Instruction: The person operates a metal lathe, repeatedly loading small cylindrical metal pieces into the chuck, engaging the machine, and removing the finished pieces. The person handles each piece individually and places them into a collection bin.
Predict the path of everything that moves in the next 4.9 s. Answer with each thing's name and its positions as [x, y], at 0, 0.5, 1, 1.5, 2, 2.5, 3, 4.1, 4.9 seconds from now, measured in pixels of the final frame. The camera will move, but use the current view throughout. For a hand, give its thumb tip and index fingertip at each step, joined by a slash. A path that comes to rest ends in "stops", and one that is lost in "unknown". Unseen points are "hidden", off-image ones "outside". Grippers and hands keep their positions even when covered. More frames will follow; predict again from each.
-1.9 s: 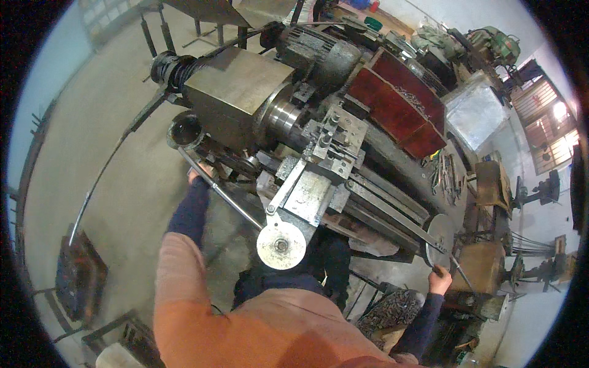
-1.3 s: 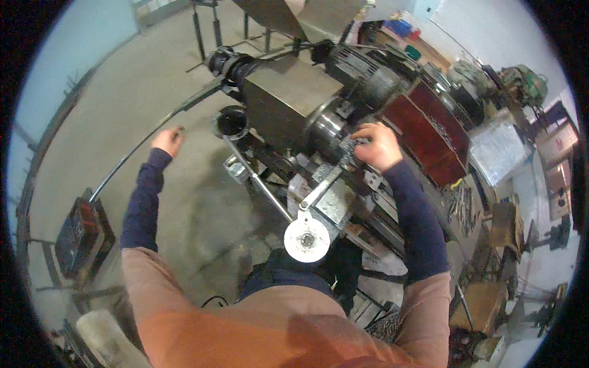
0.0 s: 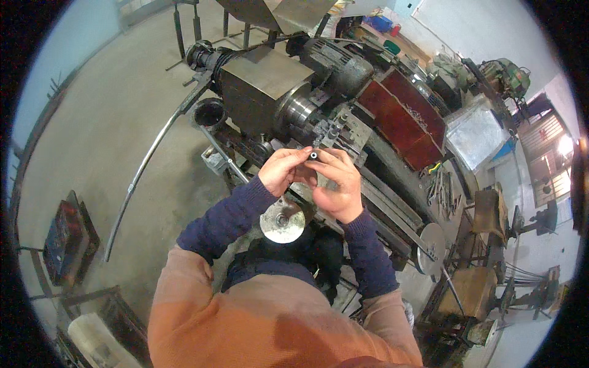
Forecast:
small cylindrical metal piece: [313, 155] [302, 154] [315, 124] [318, 128] [315, 123] hidden hidden hidden hidden
long steel clamping lever: [152, 151] [152, 151] [161, 132] [163, 121] [138, 105] [149, 115] stops
steel feed lever with bright disc: [232, 166] [232, 166] [232, 166] [232, 166] [232, 166] [232, 166] [232, 166] [247, 175] [240, 168]
steel feed lever with large gray disc: [452, 287] [452, 287] [452, 287] [452, 287] [452, 287] [452, 287] [447, 281] [423, 295] [447, 295]
left hand: [306, 146]/[316, 162] [300, 157]/[297, 160] [156, 142]/[151, 130] [134, 163]/[130, 155] [125, 127]/[122, 122] [206, 157]/[205, 153] [198, 143]/[197, 142] [211, 134]/[209, 134] [194, 140]/[191, 140]
right hand: [318, 187]/[312, 164] [309, 181]/[303, 165] [321, 134]/[320, 128] [319, 136]/[316, 127] [320, 133]/[317, 126] [401, 211]/[404, 197] [444, 288]/[452, 281] [412, 309]/[417, 313] [421, 296]/[434, 292]

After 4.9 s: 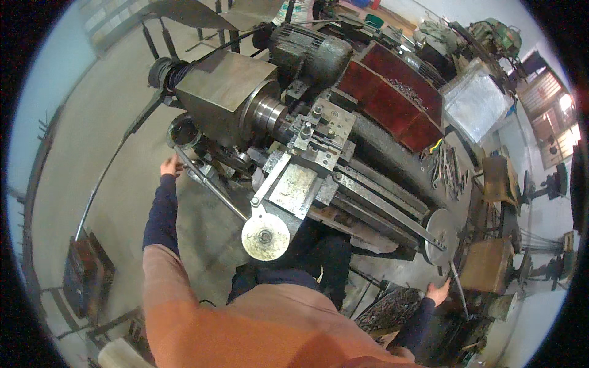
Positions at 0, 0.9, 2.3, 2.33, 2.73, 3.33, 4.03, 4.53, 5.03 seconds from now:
small cylindrical metal piece: hidden hidden [323, 211] [326, 214] [331, 220] [336, 216] [340, 214] [344, 214] hidden
left hand: [182, 158]/[179, 158] [193, 172]/[190, 167] [318, 205]/[315, 217] [319, 207]/[318, 220] [322, 206]/[330, 222] [331, 205]/[334, 223] [328, 208]/[333, 226] [330, 210]/[333, 225] [253, 182]/[263, 186]
right hand: [436, 284]/[450, 278] [419, 207]/[423, 188] [325, 240]/[325, 234] [328, 240]/[327, 235] [335, 243]/[331, 231] [335, 239]/[335, 223] [343, 253]/[338, 220] [348, 248]/[342, 220] [424, 138]/[431, 113]

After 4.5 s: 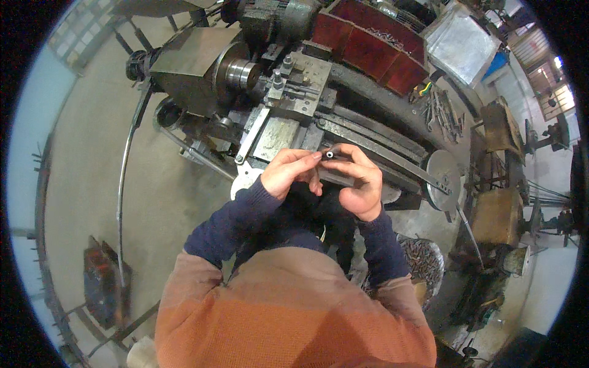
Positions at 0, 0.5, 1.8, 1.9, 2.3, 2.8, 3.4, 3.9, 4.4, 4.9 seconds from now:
small cylindrical metal piece: hidden hidden hidden hidden hidden [395, 299] [409, 296] [378, 197] [345, 173] [341, 170]
left hand: [315, 153]/[322, 169] [233, 141]/[244, 144] [219, 142]/[220, 132] [219, 142]/[220, 132] [218, 138]/[218, 127] [220, 138]/[219, 128] [218, 140]/[221, 128] [322, 185]/[328, 172] [333, 173]/[335, 176] [330, 166]/[335, 189]
right hand: [340, 190]/[329, 161] [402, 70]/[405, 44] [448, 269]/[456, 256] [441, 288]/[447, 280] [400, 303]/[405, 301] [393, 304]/[397, 298] [403, 300]/[409, 291] [377, 233]/[371, 206] [354, 218]/[342, 182] [342, 209]/[337, 181]

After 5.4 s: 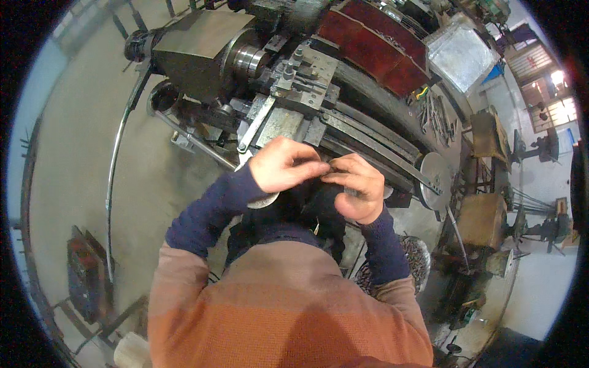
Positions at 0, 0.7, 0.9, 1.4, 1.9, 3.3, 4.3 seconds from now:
small cylindrical metal piece: [329, 167] [286, 67] [273, 70] [269, 72] [275, 71] hidden hidden
long steel clamping lever: [117, 144] [122, 138] [122, 139] [122, 139] [94, 133] [93, 142] [93, 142]
steel feed lever with large gray disc: [456, 233] [456, 233] hidden hidden hidden [444, 233] [451, 225]
left hand: [321, 166]/[316, 165] [116, 187]/[105, 172] [123, 186]/[110, 175] [117, 185]/[112, 184] [81, 156]/[80, 156] [171, 116]/[174, 121] [175, 116]/[175, 118]
right hand: [336, 199]/[330, 176] [297, 89]/[287, 74] [282, 78]/[278, 69] [277, 82]/[274, 73] [283, 82]/[277, 73] [440, 245]/[447, 245] [452, 234]/[456, 237]

